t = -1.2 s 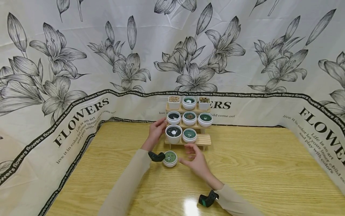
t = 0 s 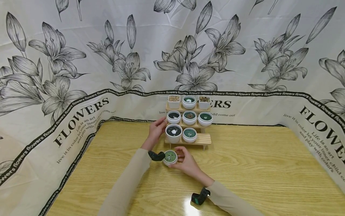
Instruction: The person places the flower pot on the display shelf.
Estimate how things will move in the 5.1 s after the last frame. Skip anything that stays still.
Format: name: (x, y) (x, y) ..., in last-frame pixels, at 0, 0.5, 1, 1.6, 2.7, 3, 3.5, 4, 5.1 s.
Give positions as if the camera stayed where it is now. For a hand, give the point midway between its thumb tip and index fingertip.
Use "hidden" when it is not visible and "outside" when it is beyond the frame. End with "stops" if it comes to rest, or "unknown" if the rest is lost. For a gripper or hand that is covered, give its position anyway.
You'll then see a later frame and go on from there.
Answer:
round white flower pot with light green top: (170, 158) (171, 158) (171, 159) (175, 161) (202, 157) (209, 153) (212, 144) (210, 139) (206, 135)
right hand: (177, 157) (175, 157) (175, 159) (180, 162) (207, 156) (214, 153) (218, 144) (214, 139) (213, 135)

